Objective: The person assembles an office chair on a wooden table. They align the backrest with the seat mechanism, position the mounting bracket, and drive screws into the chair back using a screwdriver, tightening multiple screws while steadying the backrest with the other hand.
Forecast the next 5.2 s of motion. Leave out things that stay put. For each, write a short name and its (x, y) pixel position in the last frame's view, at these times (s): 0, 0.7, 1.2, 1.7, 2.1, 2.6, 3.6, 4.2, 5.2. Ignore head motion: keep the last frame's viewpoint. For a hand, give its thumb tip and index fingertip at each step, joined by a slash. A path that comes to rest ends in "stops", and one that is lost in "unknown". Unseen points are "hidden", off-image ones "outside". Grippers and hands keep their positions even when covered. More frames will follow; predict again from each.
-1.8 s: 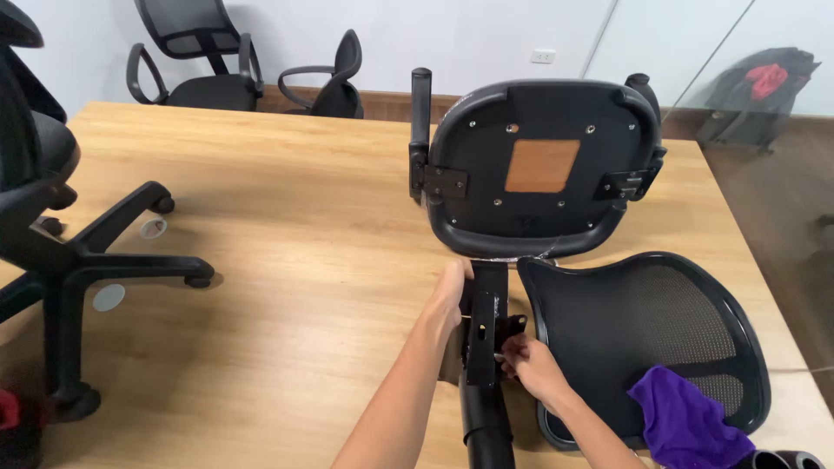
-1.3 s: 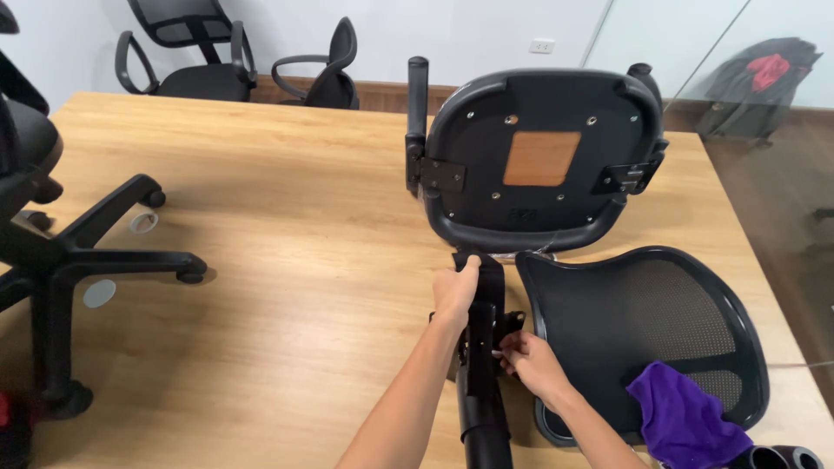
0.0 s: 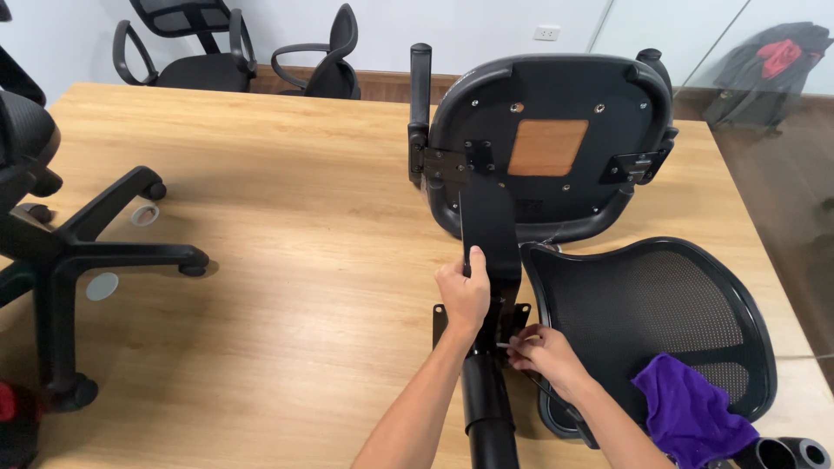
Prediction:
black metal backrest bracket: (491, 234) (481, 233) (490, 232) (488, 231) (487, 231) (495, 235) (490, 232) (484, 230) (479, 250)
left hand: (476, 247)/(478, 278) (467, 245)/(472, 277) (476, 245)/(479, 275) (474, 243)/(479, 275) (475, 241)/(479, 273) (482, 241)/(482, 270) (479, 240)/(484, 267) (474, 239)/(475, 274) (434, 353)/(437, 350)
right hand: (513, 339)/(514, 341) (511, 331)/(512, 355) (505, 336)/(502, 345) (504, 332)/(504, 355) (504, 339)/(496, 350) (506, 348)/(500, 347) (499, 348)/(497, 350) (493, 344)/(491, 345) (486, 357)/(494, 353)

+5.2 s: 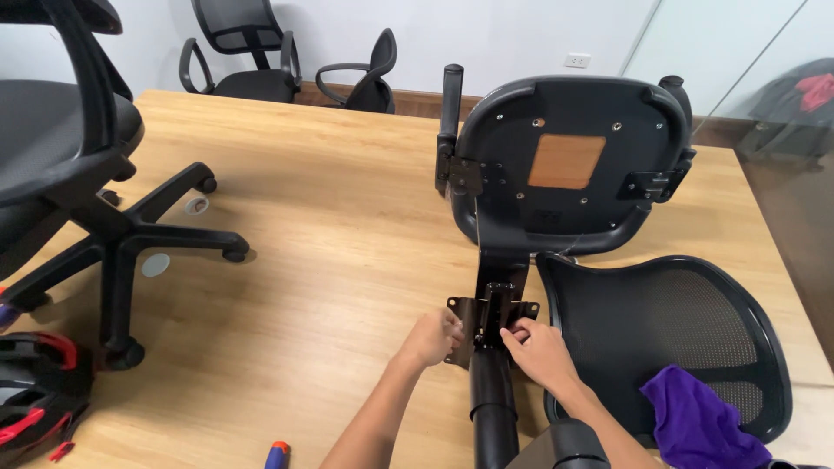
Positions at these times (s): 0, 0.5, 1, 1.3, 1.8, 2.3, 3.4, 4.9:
left hand: (456, 330)/(458, 328) (462, 320)/(463, 314) (471, 318)/(469, 317) (476, 322)/(472, 325) (479, 329)/(475, 328) (484, 326)/(476, 328) (479, 261)/(484, 254) (504, 272)/(508, 259)
right hand: (504, 332)/(510, 332) (499, 333)/(507, 331) (500, 332)/(508, 332) (500, 331)/(508, 332) (500, 331)/(508, 330) (501, 332)/(509, 333) (540, 276)/(534, 269) (541, 290)/(523, 268)

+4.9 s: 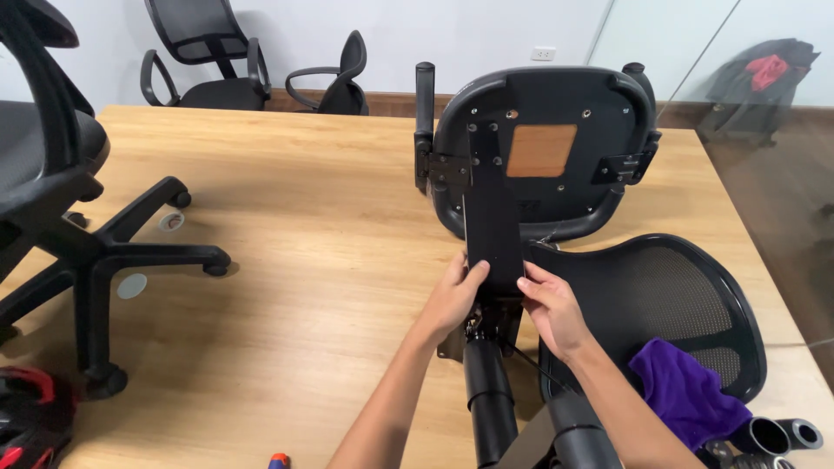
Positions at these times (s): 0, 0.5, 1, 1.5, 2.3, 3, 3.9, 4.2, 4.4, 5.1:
black metal backrest bracket: (493, 221) (511, 274) (533, 341) (554, 375) stops
black mesh chair backrest: (644, 322) (644, 322) (644, 322) (644, 322) (644, 322) (644, 322) (641, 308) (647, 309) (649, 306) (665, 269)
left hand: (484, 263)/(487, 250) (499, 283)/(498, 295) (508, 382)/(503, 370) (486, 433)/(508, 392) (499, 394)/(493, 403) (519, 358)/(514, 338) (530, 337)/(535, 336) (534, 338)/(533, 340) (541, 350)/(534, 344) (503, 334)/(507, 318)
right hand: (522, 278)/(502, 257) (525, 325)/(511, 325) (543, 410)/(534, 404) (578, 431)/(556, 390) (598, 424)/(583, 420) (618, 372)/(608, 365) (537, 332)/(579, 281) (556, 300)/(590, 278) (562, 301)/(584, 286) (699, 239)/(713, 217)

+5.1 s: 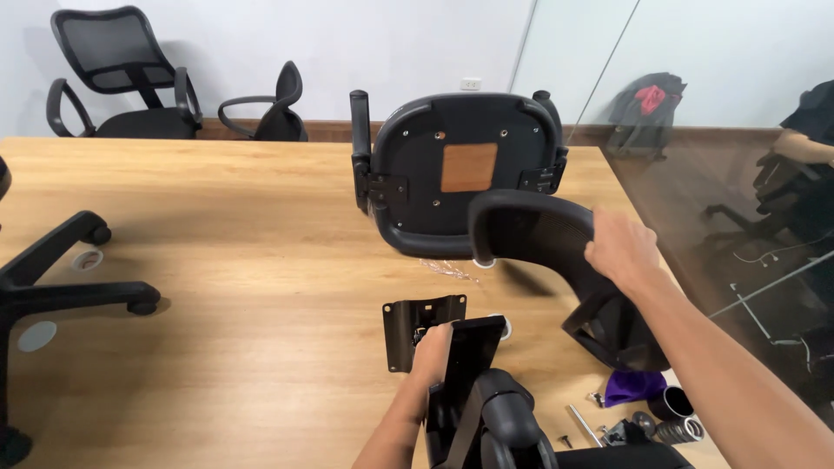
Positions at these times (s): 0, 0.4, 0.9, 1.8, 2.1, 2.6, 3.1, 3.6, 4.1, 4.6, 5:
black mesh chair backrest: (580, 271) (565, 223) (541, 174) (465, 265) (453, 281) (439, 287) (438, 280) stops
blue and orange screwdriver: hidden hidden hidden outside outside outside outside outside outside outside (219, 421)
left hand: (450, 339)/(453, 324) (449, 317)/(452, 313) (396, 282)/(410, 280) (356, 302)/(345, 312) (354, 316)/(356, 333) (356, 319)/(329, 305) (389, 325)/(385, 316) (324, 351)/(325, 332) (212, 460)/(215, 448) outside (222, 431)/(215, 408)
right hand: (593, 243)/(602, 225) (613, 198)/(617, 163) (651, 201)/(654, 185) (546, 275)/(539, 263) (536, 291)/(533, 280) (523, 295)/(520, 277) (529, 301)/(526, 290) (509, 283)/(500, 287) (338, 273)/(323, 266) (251, 460)/(246, 443) (254, 426)/(235, 402)

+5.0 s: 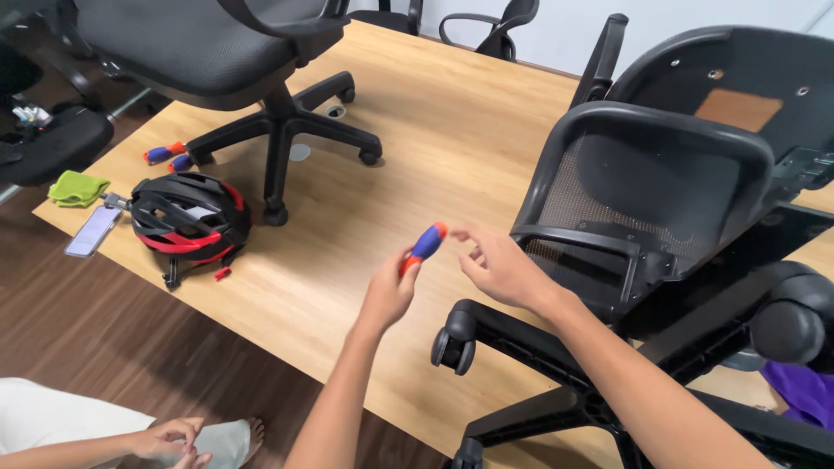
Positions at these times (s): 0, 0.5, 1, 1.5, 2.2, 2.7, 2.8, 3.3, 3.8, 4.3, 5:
blue and orange screwdriver: (418, 255) (580, 176) outside outside (807, 386) (814, 378) (819, 374) (814, 333) (810, 342) (818, 403) (808, 397)
left hand: (417, 264)/(414, 247) (578, 193)/(574, 158) outside outside (789, 395)/(767, 375) (798, 386)/(775, 373) (817, 386)/(783, 372) outside/(827, 365) (830, 371)/(799, 368) (826, 427)/(802, 422) (814, 419)/(781, 409)
right hand: (464, 260)/(451, 239) (606, 184)/(629, 136) outside outside (709, 436)/(709, 420) (708, 424)/(699, 408) (722, 406)/(710, 398) outside (747, 447)/(750, 443) (747, 442)/(733, 437) outside

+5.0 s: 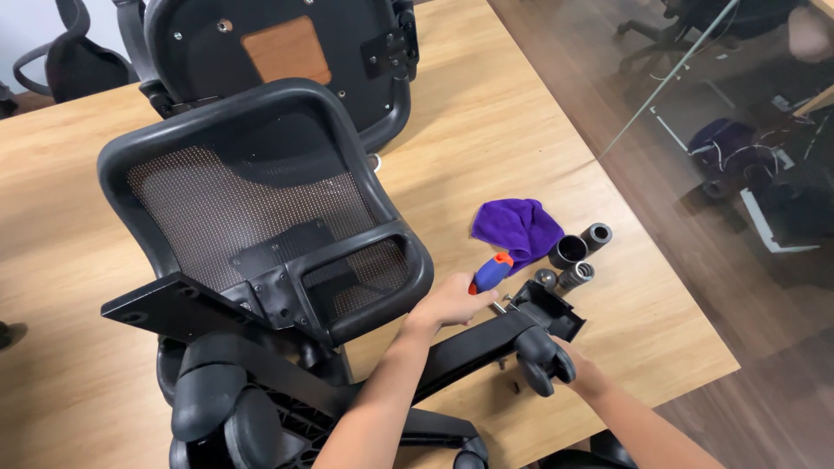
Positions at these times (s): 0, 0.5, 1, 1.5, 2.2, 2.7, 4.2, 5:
black mesh chair backrest: (258, 224) (258, 224) (258, 224) (258, 224) (258, 224) (258, 224) (258, 224) (259, 273)
blue and orange screwdriver: (486, 278) (491, 276) (493, 276) (493, 274) (492, 275) (479, 254) outside (238, 353)
left hand: (496, 294)/(484, 294) (501, 292)/(488, 292) (503, 294)/(489, 291) (502, 292)/(489, 291) (507, 290)/(499, 292) (498, 269)/(489, 247) outside (259, 346)/(249, 358)
right hand: (527, 351)/(512, 334) (541, 349)/(524, 326) (528, 343)/(521, 337) (524, 337)/(518, 332) (521, 334)/(511, 325) (520, 272)/(516, 264) (350, 301)/(328, 289) (268, 345)/(254, 333)

